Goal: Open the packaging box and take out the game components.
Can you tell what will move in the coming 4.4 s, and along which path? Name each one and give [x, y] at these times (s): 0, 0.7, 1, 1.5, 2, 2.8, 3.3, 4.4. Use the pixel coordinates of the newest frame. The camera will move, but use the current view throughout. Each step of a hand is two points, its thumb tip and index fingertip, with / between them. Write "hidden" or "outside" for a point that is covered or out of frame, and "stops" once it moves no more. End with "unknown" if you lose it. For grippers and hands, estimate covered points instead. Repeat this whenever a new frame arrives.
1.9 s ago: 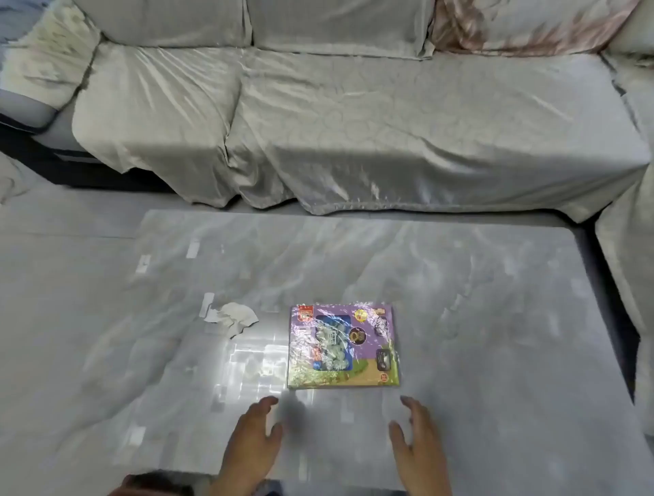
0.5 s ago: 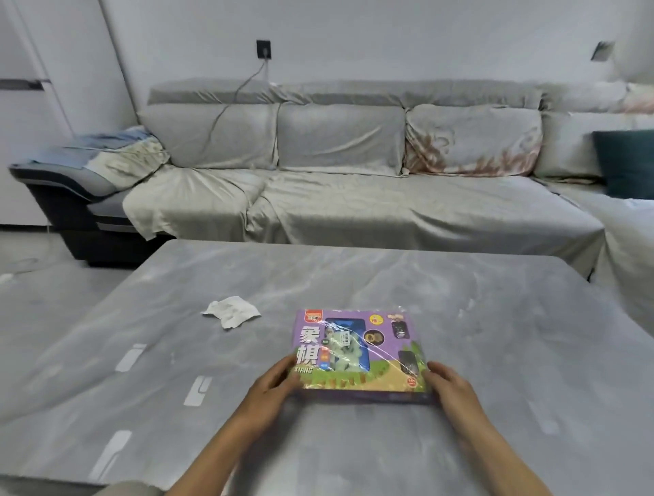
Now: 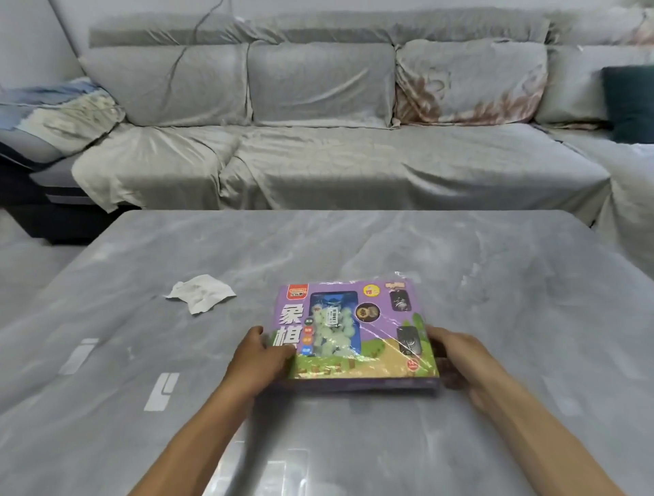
purple chess packaging box: [355, 332] [348, 320] [341, 318] [344, 340] [347, 339] [348, 334] [339, 335] [312, 252]
clear plastic wrapper: [355, 332] [342, 326] [324, 325] [149, 302] [163, 312] [155, 314] stops
blue case of chess pieces: [335, 325] [333, 305] [329, 304] [327, 328] [329, 327] [333, 326] [333, 326] [444, 312]
left hand: [291, 344]/[279, 333] [229, 279]/[233, 293] [255, 298]/[263, 319] [100, 352]/[78, 344] [152, 347]/[124, 348] [336, 380]/[336, 335] [337, 382]/[329, 328] [281, 277]/[291, 265]
right hand: [422, 332]/[419, 344] [415, 315]/[399, 324] [406, 315]/[392, 323] [405, 325]/[394, 341] [405, 328]/[398, 341] [395, 320]/[412, 321] [408, 352]/[399, 339] [451, 370]/[452, 348]

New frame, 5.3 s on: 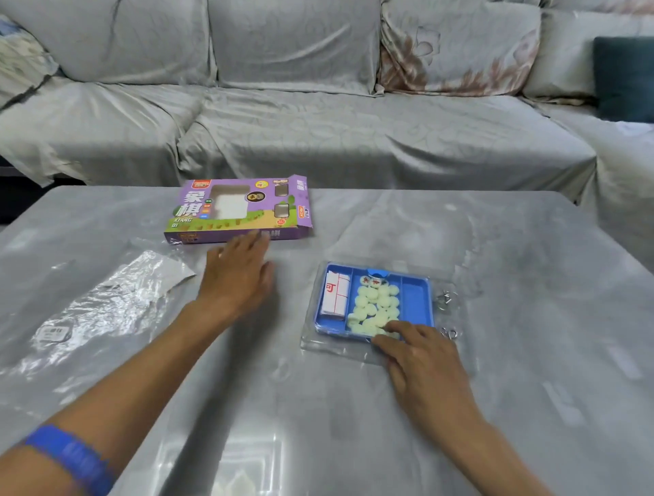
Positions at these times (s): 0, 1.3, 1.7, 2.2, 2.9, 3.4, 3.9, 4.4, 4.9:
clear plastic insert tray: [383, 312] [355, 370] stops
blue case of chess pieces: [374, 305] [343, 357] stops
metal ring puzzle: [448, 333] [428, 375] [398, 374] [313, 369] [329, 395] [206, 276] [209, 258] [200, 271] [200, 271]
twisted metal nail puzzle: [445, 300] [414, 327] [414, 327] [414, 327] [414, 327] hidden hidden hidden [428, 309]
red-lined paper chessboard: [335, 294] [292, 358] stops
left hand: [268, 264]/[265, 238] [344, 430]/[319, 366] [357, 388]/[351, 356] [313, 378]/[326, 363] [314, 351]/[338, 357] [214, 289]/[220, 267] [214, 258]/[206, 247] [325, 428]/[325, 372] [325, 406]/[322, 370]
right hand: [388, 361]/[376, 350] [428, 376]/[432, 383] [383, 358]/[388, 353] [431, 375]/[419, 363] [350, 377]/[348, 364] [349, 346]/[342, 340] [404, 331]/[393, 328] [411, 349]/[408, 336] [401, 315]/[404, 310]

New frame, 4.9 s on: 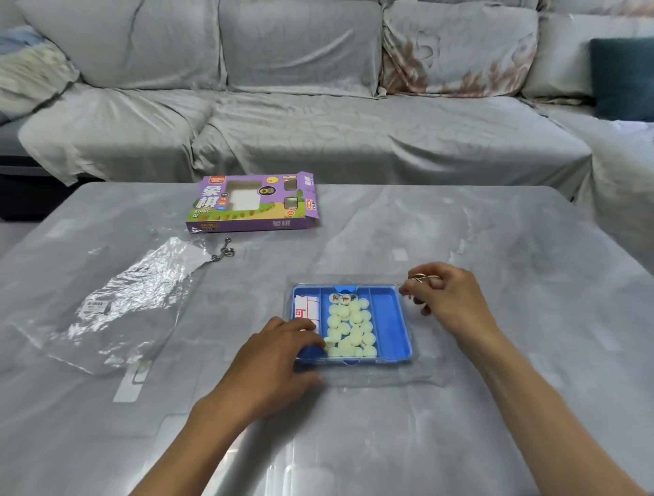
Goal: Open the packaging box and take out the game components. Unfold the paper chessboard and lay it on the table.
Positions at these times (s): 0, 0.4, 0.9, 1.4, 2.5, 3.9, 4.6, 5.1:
clear plastic insert tray: [363, 332] [363, 332] [363, 332] [360, 328] [416, 321] stops
blue case of chess pieces: [350, 324] [350, 324] [350, 324] [349, 321] [359, 294] [295, 353] [291, 353] [299, 351]
twisted metal nail puzzle: [419, 279] [291, 308] [246, 312] [209, 315] stops
small white instruction leaflet: hidden hidden hidden hidden hidden [380, 301] [232, 272] [221, 274]
red-lined paper chessboard: [307, 311] [307, 311] [307, 311] [307, 311] [333, 253] [293, 309] [291, 307] [299, 304]
left hand: [331, 360]/[328, 333] [274, 311]/[285, 307] [263, 310]/[250, 276] [330, 366]/[304, 297] [330, 316]/[282, 272] [280, 330]/[265, 300] [224, 273]/[211, 257] [321, 341]/[307, 308]
right hand: [396, 286]/[399, 282] [339, 314]/[334, 298] [385, 293]/[375, 291] [339, 303]/[347, 281] [379, 265]/[378, 265] [377, 327]/[384, 312] [344, 321]/[332, 317] [439, 354]/[411, 340]

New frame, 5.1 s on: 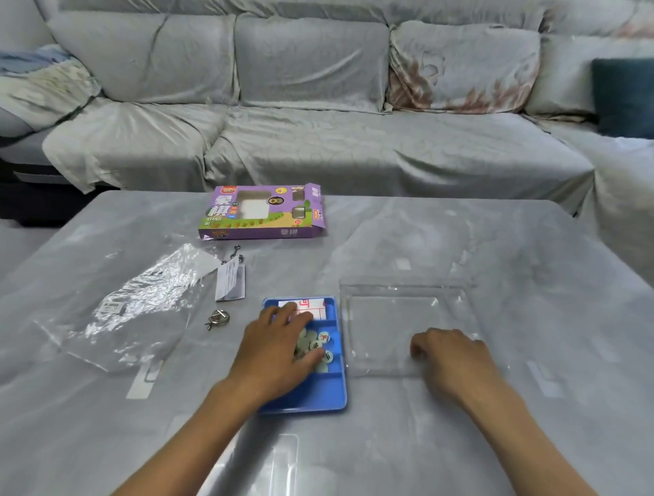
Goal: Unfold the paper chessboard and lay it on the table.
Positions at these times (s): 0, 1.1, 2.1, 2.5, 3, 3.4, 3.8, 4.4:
clear plastic insert tray: [414, 327] [372, 213] [378, 214] stops
blue case of chess pieces: [304, 354] [311, 318] [347, 351] stops
red-lined paper chessboard: [305, 309] [331, 284] [385, 335] [385, 334] [387, 341] [387, 341] [387, 341] [355, 325]
left hand: [325, 344]/[312, 313] [328, 321]/[337, 288] [321, 391]/[322, 330] [324, 390]/[323, 331] [322, 334]/[314, 312] [293, 272]/[291, 254] [302, 287]/[303, 275] [359, 344]/[352, 313]
right hand: [438, 360]/[412, 346] [383, 237]/[375, 218] [361, 407]/[356, 377] [370, 393]/[361, 381] [356, 421]/[354, 392] [357, 417]/[354, 379] [355, 391]/[354, 358] [370, 369]/[359, 329]

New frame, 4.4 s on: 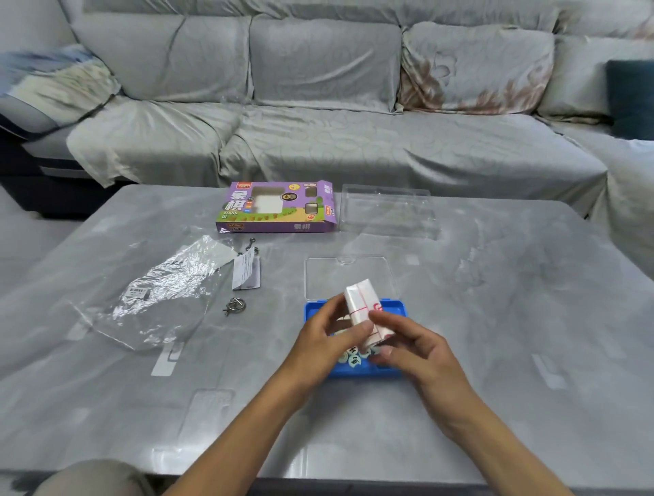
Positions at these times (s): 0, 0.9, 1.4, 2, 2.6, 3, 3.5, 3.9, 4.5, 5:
blue case of chess pieces: [358, 340] [405, 328] [506, 296] [522, 268] [506, 243] stops
red-lined paper chessboard: [367, 312] [315, 333] [288, 344] hidden hidden hidden [296, 349] [338, 320] [357, 332] [349, 315]
left hand: [371, 329]/[364, 301] [319, 328]/[312, 293] [401, 344]/[401, 319] [402, 247]/[401, 220] [392, 251]/[387, 231] [382, 264]/[381, 241] [295, 352]/[279, 318] [327, 314]/[332, 303] [333, 311]/[335, 305] [323, 303]/[311, 318]
right hand: [380, 352]/[371, 315] [404, 356]/[399, 356] [509, 315]/[503, 321] [522, 298]/[509, 290] [518, 264]/[501, 257] [492, 271]/[485, 257] [357, 359]/[349, 352] [343, 336]/[347, 311] [360, 303]/[353, 329] [407, 292]/[406, 307]

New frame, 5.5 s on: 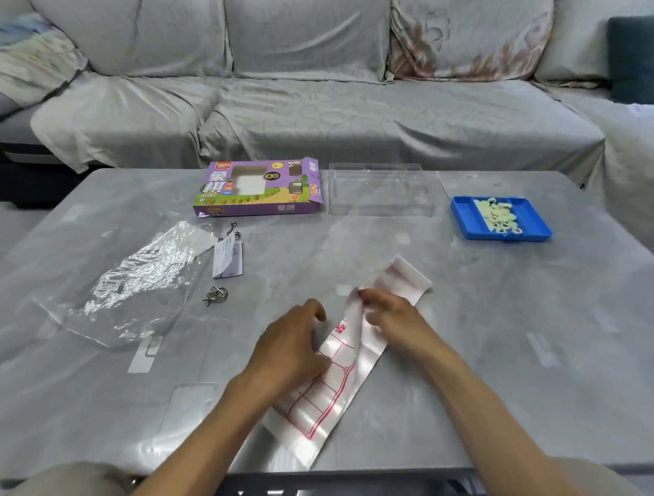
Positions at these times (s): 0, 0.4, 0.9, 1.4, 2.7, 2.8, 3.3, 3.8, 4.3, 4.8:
red-lined paper chessboard: [342, 358] [344, 362] [336, 359] [352, 330] [343, 352] [344, 352] [378, 353] [379, 355] [378, 353] [386, 303]
left hand: [339, 353]/[331, 328] [316, 329]/[312, 336] [336, 346]/[340, 310] [326, 345]/[335, 305] [330, 362]/[333, 306] [334, 370]/[333, 305] [349, 359]/[316, 302] [321, 346]/[312, 323] [268, 365]/[298, 335] [282, 304]/[282, 316]
right hand: [374, 314]/[354, 290] [355, 319]/[359, 283] [351, 326]/[379, 304] [397, 322]/[407, 325] [372, 336]/[379, 318] [376, 331]/[377, 316] [446, 314]/[454, 302] [465, 329]/[460, 323] [475, 354]/[460, 325] [485, 327]/[482, 330]

